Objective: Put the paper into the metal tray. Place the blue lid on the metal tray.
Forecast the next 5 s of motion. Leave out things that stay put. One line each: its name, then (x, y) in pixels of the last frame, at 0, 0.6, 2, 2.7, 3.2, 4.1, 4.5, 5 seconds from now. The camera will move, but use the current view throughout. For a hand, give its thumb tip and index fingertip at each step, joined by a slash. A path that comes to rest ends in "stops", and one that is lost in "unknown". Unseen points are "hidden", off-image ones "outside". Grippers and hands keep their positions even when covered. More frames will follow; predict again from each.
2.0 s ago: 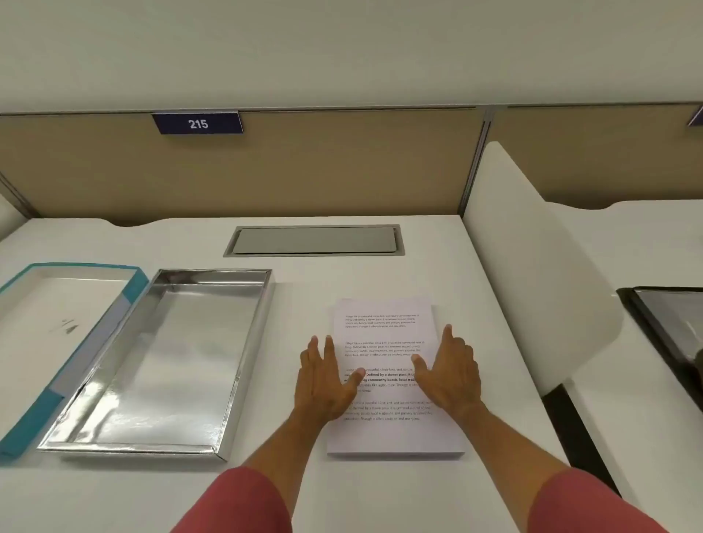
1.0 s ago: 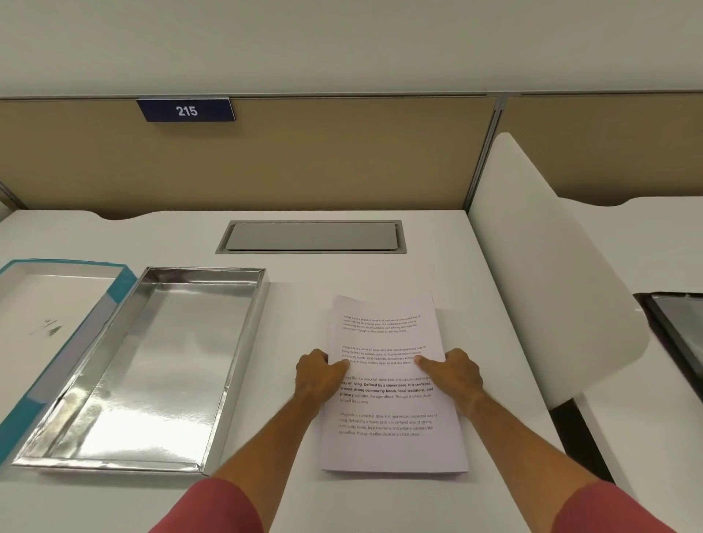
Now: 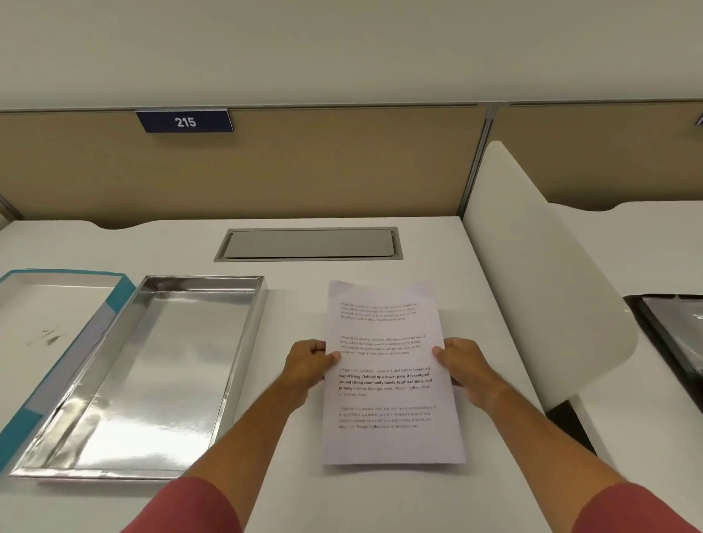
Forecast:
stack of printed paper: (388, 368) (387, 319) (298, 327) (164, 367) (166, 369) (174, 372) stops
left hand: (337, 356)/(337, 352) (329, 319)/(324, 309) (228, 322)/(229, 318) (108, 347)/(92, 356) (123, 347)/(105, 354) (140, 377)/(120, 335) (114, 459)/(113, 372) (113, 453)/(114, 372)
right hand: (435, 351)/(429, 352) (440, 318)/(440, 311) (357, 307)/(353, 308) (207, 351)/(208, 356) (204, 353)/(201, 357) (175, 368)/(209, 351) (160, 465)/(193, 374) (164, 458)/(190, 373)

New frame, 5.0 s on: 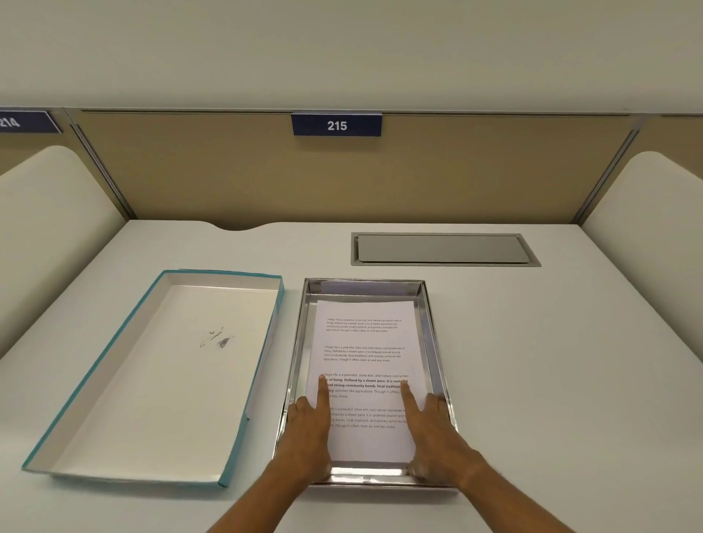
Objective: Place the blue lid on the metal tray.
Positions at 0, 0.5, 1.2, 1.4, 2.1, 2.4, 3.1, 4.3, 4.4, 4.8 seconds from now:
blue box lid: (181, 363) (181, 363) (181, 363) (181, 363) (181, 363) (184, 363) (190, 270) (381, 346) (385, 357) (372, 359)
left hand: (339, 459)/(323, 377) (313, 342)/(334, 359) (345, 368)/(319, 354) (343, 372)/(301, 330) (282, 375)/(255, 346) (246, 388)/(246, 388) (114, 237)/(117, 230) (301, 349)/(300, 363) (305, 356)/(304, 371) (293, 360)/(294, 374)
right hand: (404, 466)/(406, 379) (395, 360)/(401, 377) (383, 363)/(404, 345) (360, 370)/(391, 323) (307, 371)/(343, 315) (307, 374)/(346, 326) (302, 319)/(328, 293) (461, 348)/(456, 363) (463, 354)/(458, 370) (447, 355)/(447, 368)

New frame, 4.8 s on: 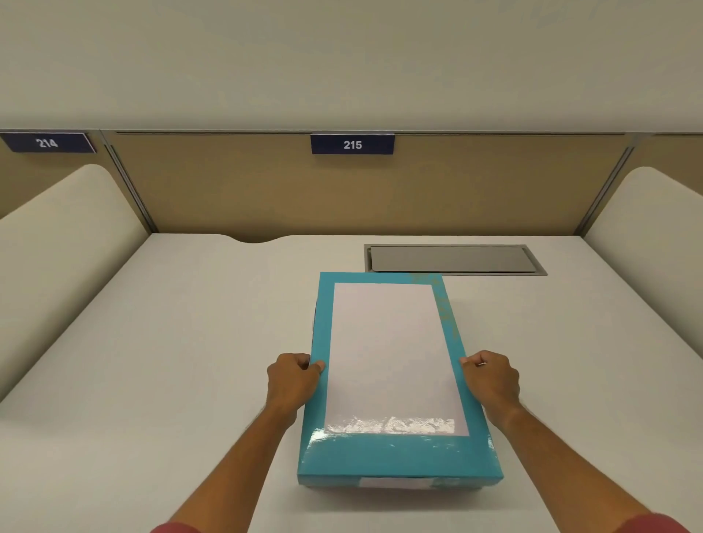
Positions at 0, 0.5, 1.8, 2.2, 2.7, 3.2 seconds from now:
left hand: (319, 361)/(321, 374) (322, 361)/(309, 346) (351, 463)/(338, 365) (357, 415)/(333, 335) (351, 390)/(326, 323) (351, 391)/(326, 324)
right hand: (464, 357)/(465, 369) (453, 357)/(457, 345) (416, 471)/(407, 369) (399, 404)/(416, 332) (400, 379)/(418, 321) (399, 381)/(419, 322)

